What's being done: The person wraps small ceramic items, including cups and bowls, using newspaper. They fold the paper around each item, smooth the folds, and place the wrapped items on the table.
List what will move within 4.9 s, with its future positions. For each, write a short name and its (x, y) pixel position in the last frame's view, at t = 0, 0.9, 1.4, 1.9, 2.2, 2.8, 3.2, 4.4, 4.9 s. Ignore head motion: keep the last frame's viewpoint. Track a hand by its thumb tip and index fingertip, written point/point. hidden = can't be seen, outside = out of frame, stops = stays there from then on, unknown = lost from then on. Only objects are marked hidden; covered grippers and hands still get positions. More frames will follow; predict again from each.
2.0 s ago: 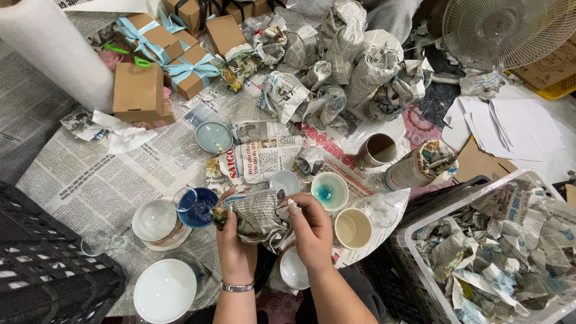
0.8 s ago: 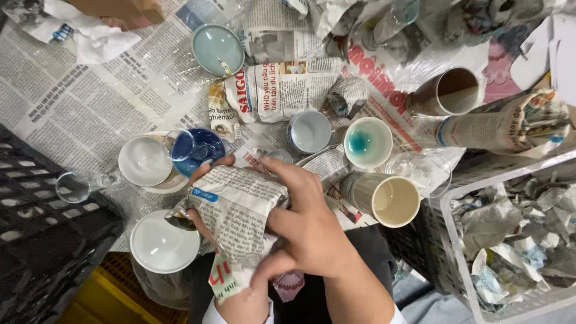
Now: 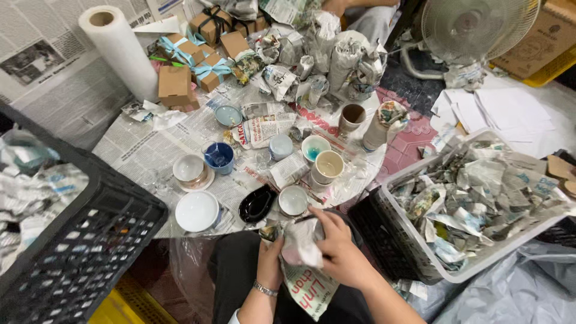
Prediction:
pink ceramic cup: (308, 250) (377, 268) (366, 147) (313, 105) (309, 107) hidden hidden hidden hidden
newspaper sheet with colour pictures: (304, 268) outside (285, 309) (247, 273) (246, 252) (278, 312) outside outside outside
left hand: (281, 230)/(280, 217) (302, 287)/(292, 264) (285, 244)/(303, 245) (255, 237)/(278, 236) (262, 225)/(280, 222) (253, 303)/(239, 285) outside outside outside
right hand: (311, 262)/(306, 250) (378, 269)/(373, 259) (362, 148)/(369, 138) (307, 110)/(303, 81) (303, 119)/(305, 95) outside/(293, 259) outside/(292, 308) (310, 308)/(328, 303) outside

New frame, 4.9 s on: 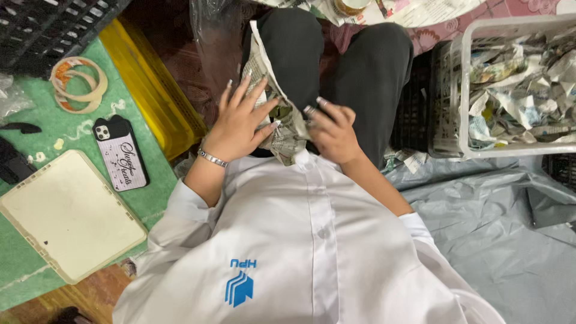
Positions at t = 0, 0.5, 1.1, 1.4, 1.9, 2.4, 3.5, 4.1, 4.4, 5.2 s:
newspaper sheet with colour pictures: (277, 103) (273, 96) (266, 94) (263, 98) (271, 102) (264, 97) (270, 97) (280, 93) (280, 92) (273, 88)
left hand: (278, 126)/(280, 98) (247, 112)/(257, 80) (270, 133)/(272, 112) (252, 179)/(261, 127) (236, 119)/(237, 123) (244, 118)/(236, 136) (237, 106)/(220, 96) (278, 107)/(263, 72) (281, 107)/(278, 77) (296, 105)/(292, 75)
right hand: (308, 130)/(312, 130) (317, 133)/(298, 120) (337, 137)/(309, 125) (326, 121)/(302, 108) (312, 124)/(310, 117) (308, 97)/(307, 96) (301, 89)/(299, 93) (305, 86)/(302, 93) (304, 88)/(311, 78) (282, 128)/(296, 76)

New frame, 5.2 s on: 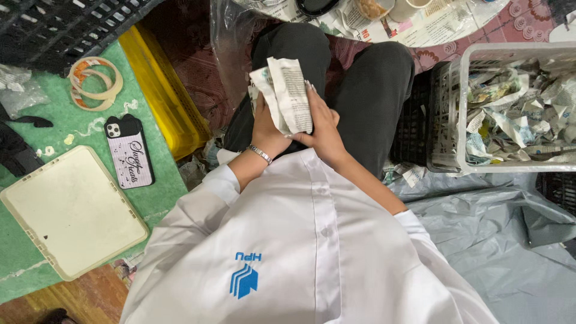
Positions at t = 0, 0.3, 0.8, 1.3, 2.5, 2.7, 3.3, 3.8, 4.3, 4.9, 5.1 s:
newspaper sheet with colour pictures: (284, 95) (278, 109) (274, 105) (276, 112) (289, 100) (291, 93) (294, 88) (331, 59) outside outside outside
left hand: (305, 112)/(303, 84) (298, 113)/(289, 92) (284, 130)/(284, 103) (284, 139)/(285, 104) (277, 91)/(267, 85) (287, 102)/(290, 88) (284, 83)/(280, 61) (331, 44)/(324, 2) outside outside outside
right hand: (291, 134)/(307, 85) (306, 133)/(289, 110) (281, 151)/(279, 116) (303, 136)/(289, 118) (305, 98)/(307, 101) (305, 89)/(310, 97) (304, 80)/(310, 91) (340, 67)/(337, 67) outside outside outside

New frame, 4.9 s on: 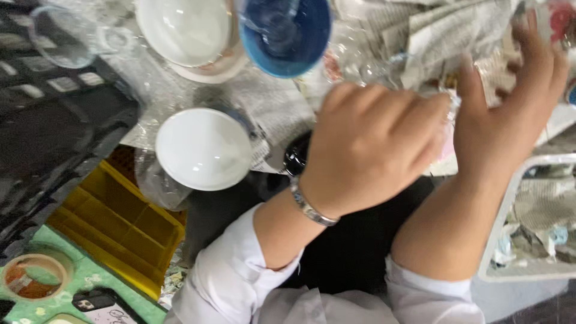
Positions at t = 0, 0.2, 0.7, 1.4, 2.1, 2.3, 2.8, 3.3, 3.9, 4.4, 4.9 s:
newspaper sheet with colour pictures: (448, 106) (474, 101) (487, 70) (479, 94) (511, 84) (432, 92) (428, 100) (500, 84) outside hidden hidden
folded newspaper with plain text: (450, 40) (450, 40) (426, 66) (448, 89) (422, 97) (333, 102) (374, 98) (416, 72) (447, 109) hidden hidden
left hand: (448, 122)/(444, 100) (433, 107)/(436, 83) (417, 92)/(425, 64) (450, 158)/(429, 63) (413, 143)/(404, 76) (391, 160)/(367, 99) (398, 118)/(389, 74) (419, 105)/(421, 80) (441, 154)/(378, 137) (443, 97)/(431, 94) (420, 129)/(457, 66)
right hand: (461, 83)/(512, 44) (444, 79)/(524, 34) (431, 69)/(465, 56) (523, 84)/(526, 73) (536, 140)/(465, 53) (536, 158)/(384, 83) (545, 115)/(541, 58) (450, 124)/(491, 95) (488, 123)/(486, 96) (524, 26)/outside (520, 8)/outside

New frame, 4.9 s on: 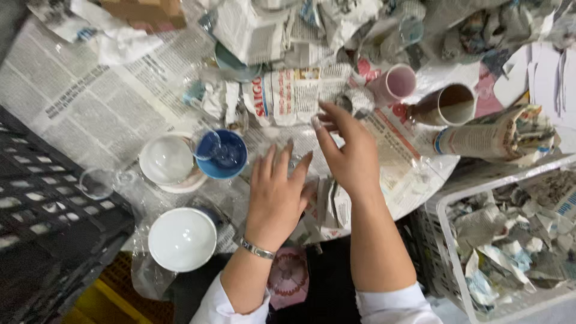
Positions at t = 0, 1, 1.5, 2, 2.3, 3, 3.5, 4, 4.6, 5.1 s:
small folded newspaper with dark photo: (335, 205) (335, 205) (359, 208) (353, 191) (354, 192) (328, 156) (383, 148) (332, 182) (320, 183) (305, 179)
left hand: (308, 190)/(307, 155) (304, 169)/(297, 137) (313, 172)/(308, 149) (326, 181)/(325, 162) (339, 187)/(339, 166) (313, 184)/(307, 172) (343, 193)/(329, 161) (325, 201)/(317, 165) (310, 176)/(309, 167) (293, 182)/(287, 179)
right hand: (318, 127)/(324, 102) (338, 198)/(341, 153) (349, 212)/(352, 173) (360, 172)/(365, 164) (361, 172)/(367, 164) (345, 169)/(361, 130) (387, 158)/(387, 146) (333, 191)/(332, 181) (325, 192)/(318, 187) (313, 173)/(315, 160)

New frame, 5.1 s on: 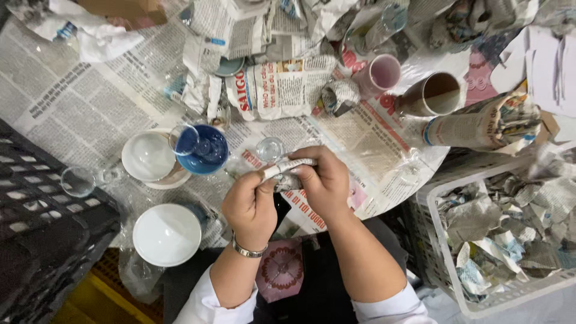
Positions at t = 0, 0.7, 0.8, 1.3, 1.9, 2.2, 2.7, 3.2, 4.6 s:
small folded newspaper with dark photo: (288, 173) (342, 96) (339, 91) (289, 78) (289, 78) (289, 78) (289, 78) (289, 78) hidden
left hand: (271, 176)/(265, 173) (267, 168)/(263, 154) (269, 168)/(264, 153) (287, 180)/(287, 163) (298, 170)/(298, 167) (294, 197)/(297, 187) outside outside outside
right hand: (292, 166)/(294, 153) (343, 119)/(359, 98) (328, 123)/(363, 87) (335, 132)/(346, 99) outside outside outside outside outside

